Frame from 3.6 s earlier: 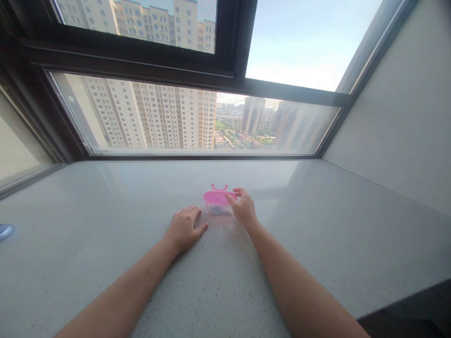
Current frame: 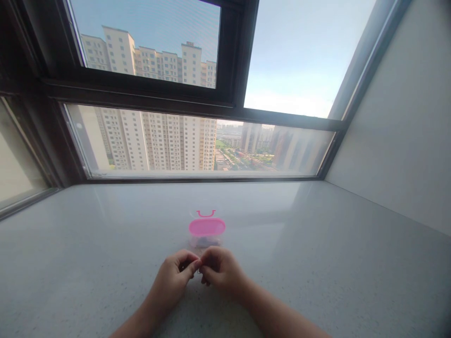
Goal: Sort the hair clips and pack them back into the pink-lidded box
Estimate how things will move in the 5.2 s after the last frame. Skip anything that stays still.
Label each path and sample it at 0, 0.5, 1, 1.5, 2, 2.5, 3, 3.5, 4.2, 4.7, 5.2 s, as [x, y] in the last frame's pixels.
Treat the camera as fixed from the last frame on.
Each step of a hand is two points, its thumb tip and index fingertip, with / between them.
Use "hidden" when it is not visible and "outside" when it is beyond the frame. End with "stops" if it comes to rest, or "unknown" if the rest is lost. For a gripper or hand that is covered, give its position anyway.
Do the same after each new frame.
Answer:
left hand: [201, 261]/[202, 269] [202, 265]/[201, 275] [202, 264]/[202, 272] [201, 262]/[199, 272] [199, 257]/[199, 265] [202, 265]/[204, 274] [205, 268]/[202, 282] [198, 257]/[196, 268] stops
right hand: [200, 269]/[201, 267] [202, 266]/[201, 266] [200, 261]/[202, 258] [198, 265]/[199, 272] [200, 260]/[202, 268] [202, 259]/[204, 266] [204, 257]/[205, 262] stops

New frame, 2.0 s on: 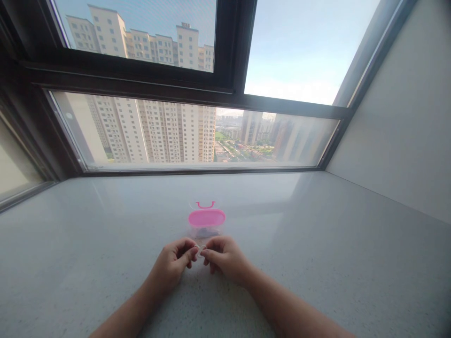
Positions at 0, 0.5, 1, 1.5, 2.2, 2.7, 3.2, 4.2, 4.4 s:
left hand: [199, 248]/[199, 256] [202, 256]/[204, 265] [205, 259]/[203, 272] [198, 248]/[196, 259] stops

